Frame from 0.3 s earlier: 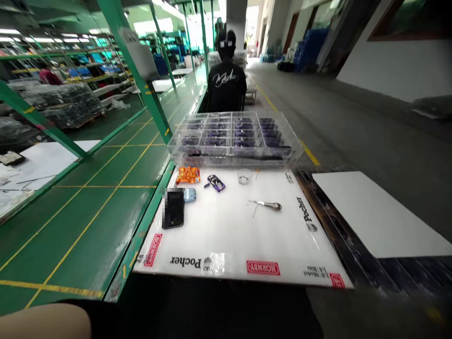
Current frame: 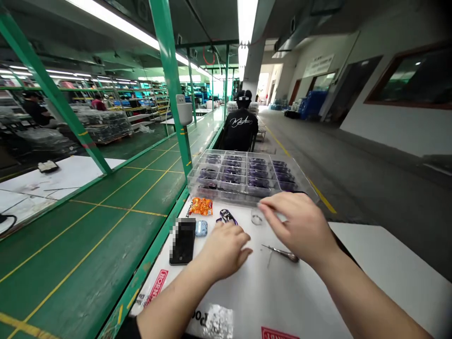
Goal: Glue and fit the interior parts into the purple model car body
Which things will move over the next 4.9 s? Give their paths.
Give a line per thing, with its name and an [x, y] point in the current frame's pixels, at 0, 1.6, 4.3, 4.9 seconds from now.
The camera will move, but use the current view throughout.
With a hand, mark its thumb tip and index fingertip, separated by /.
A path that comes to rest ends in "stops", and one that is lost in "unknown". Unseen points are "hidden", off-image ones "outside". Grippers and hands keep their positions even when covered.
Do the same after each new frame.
purple model car body: hidden hidden [244, 249] [248, 225]
left hand: [252, 247]/[249, 242] [261, 252]/[260, 254] [245, 236]/[250, 249] [252, 218]/[248, 217]

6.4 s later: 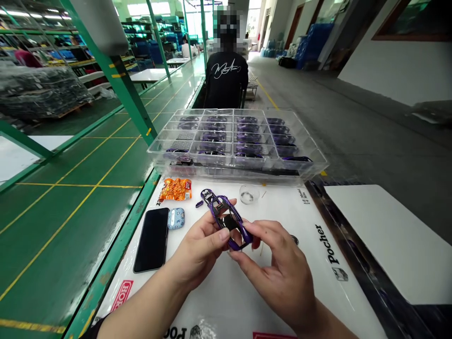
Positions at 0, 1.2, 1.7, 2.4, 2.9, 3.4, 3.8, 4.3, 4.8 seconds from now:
purple model car body: [232, 224] [223, 252] [240, 228] [239, 229] [240, 228] [240, 229] [242, 228] [241, 225] [238, 225]
left hand: [229, 230]/[233, 202] [230, 215]/[234, 265] [235, 222]/[244, 226] [237, 231]/[246, 221] [238, 233]/[244, 218] [241, 236]/[241, 213] [244, 234]/[245, 217] [230, 218]/[237, 223] [223, 215]/[229, 223]
right hand: [238, 246]/[243, 226] [241, 239]/[231, 220] [256, 219]/[252, 222] [247, 227]/[246, 222] [247, 227]/[246, 223] [246, 228]/[249, 224] [249, 225]/[251, 220] [246, 223]/[242, 217] [243, 231]/[241, 227]

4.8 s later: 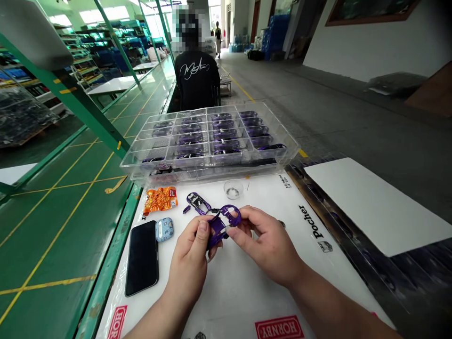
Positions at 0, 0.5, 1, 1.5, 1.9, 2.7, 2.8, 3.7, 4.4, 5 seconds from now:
purple model car body: [222, 224] [221, 225] [221, 230] [220, 237] [220, 239] [217, 237] [215, 237] [215, 242] [212, 230] [213, 226]
left hand: [205, 218]/[216, 223] [203, 216]/[213, 222] [216, 239]/[217, 225] [219, 246]/[214, 232] [219, 251]/[214, 232] [215, 243]/[211, 229] [212, 240]/[208, 228] [213, 248]/[198, 239] [198, 233]/[196, 234] [196, 223]/[193, 236]
right hand: [228, 229]/[226, 225] [227, 233]/[226, 226] [236, 226]/[230, 220] [237, 229]/[232, 224] [236, 230]/[231, 222] [227, 230]/[226, 227] [227, 231]/[225, 222] [212, 251]/[225, 264] [219, 235]/[228, 248] [229, 225]/[231, 241]

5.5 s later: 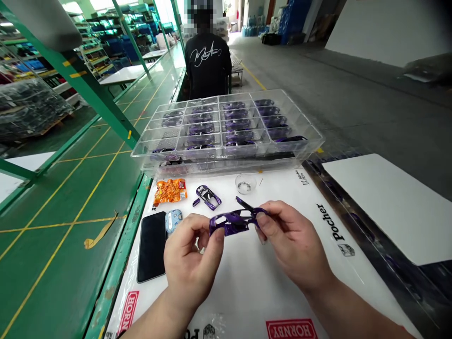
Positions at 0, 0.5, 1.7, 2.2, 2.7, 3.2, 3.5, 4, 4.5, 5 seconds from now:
purple model car body: [237, 221] [240, 227] [244, 223] [233, 208] [241, 216] [241, 220] [242, 219] [240, 221] stops
left hand: [217, 229]/[215, 236] [217, 231]/[223, 228] [233, 222]/[239, 227] [229, 220]/[220, 211] [240, 232]/[226, 218] [240, 234]/[226, 222] [238, 233]/[225, 221] [242, 235]/[227, 224] [243, 238]/[229, 228] [244, 238]/[231, 231]
right hand: [255, 214]/[253, 222] [259, 224]/[256, 215] [261, 216]/[258, 208] [243, 217]/[241, 219] [243, 221]/[252, 241] [242, 225]/[248, 243] [243, 224]/[246, 242] [242, 221]/[238, 236] [243, 222]/[242, 235] [242, 223]/[243, 234]

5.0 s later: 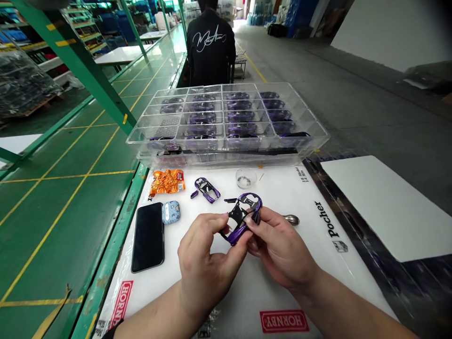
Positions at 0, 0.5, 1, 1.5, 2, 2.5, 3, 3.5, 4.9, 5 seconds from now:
purple model car body: [241, 217] [240, 216] [240, 216] [243, 210] [242, 208] [225, 206] [227, 205] [229, 214] [229, 206] [227, 206]
left hand: [244, 232]/[232, 224] [241, 229]/[232, 226] [245, 228]/[229, 220] [241, 217]/[231, 213] [245, 218]/[242, 217] [229, 212]/[231, 210] [224, 208]/[238, 208] [219, 201]/[239, 243] [226, 207]/[243, 210] [227, 210]/[238, 209]
right hand: [245, 216]/[243, 228] [245, 215]/[243, 225] [246, 214]/[244, 226] [245, 211]/[246, 229] [242, 216]/[247, 240] [255, 203]/[253, 215] [259, 202]/[256, 210] [248, 232]/[246, 227] [241, 228]/[231, 207] [238, 227]/[229, 208]

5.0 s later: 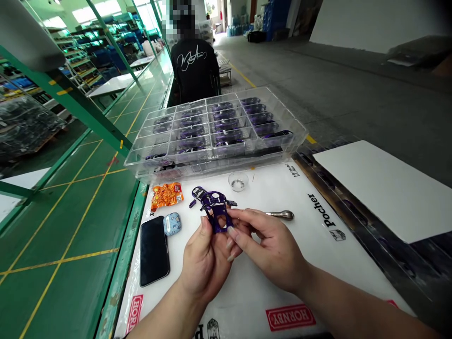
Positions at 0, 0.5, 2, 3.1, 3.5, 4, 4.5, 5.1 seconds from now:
purple model car body: [217, 211] [216, 207] [219, 214] [227, 218] stops
metal-handled screwdriver tool: [275, 214] [275, 214] [247, 215] [255, 232] [255, 235] [255, 237] stops
left hand: [214, 215]/[227, 213] [211, 209]/[225, 211] [233, 222]/[237, 216] [244, 227]/[236, 229] stops
right hand: [230, 229]/[220, 213] [233, 225]/[222, 206] [241, 215]/[240, 218] [240, 231]/[229, 231] [241, 232]/[233, 241] [241, 233]/[235, 244] [241, 235]/[239, 247] [241, 236]/[241, 247]

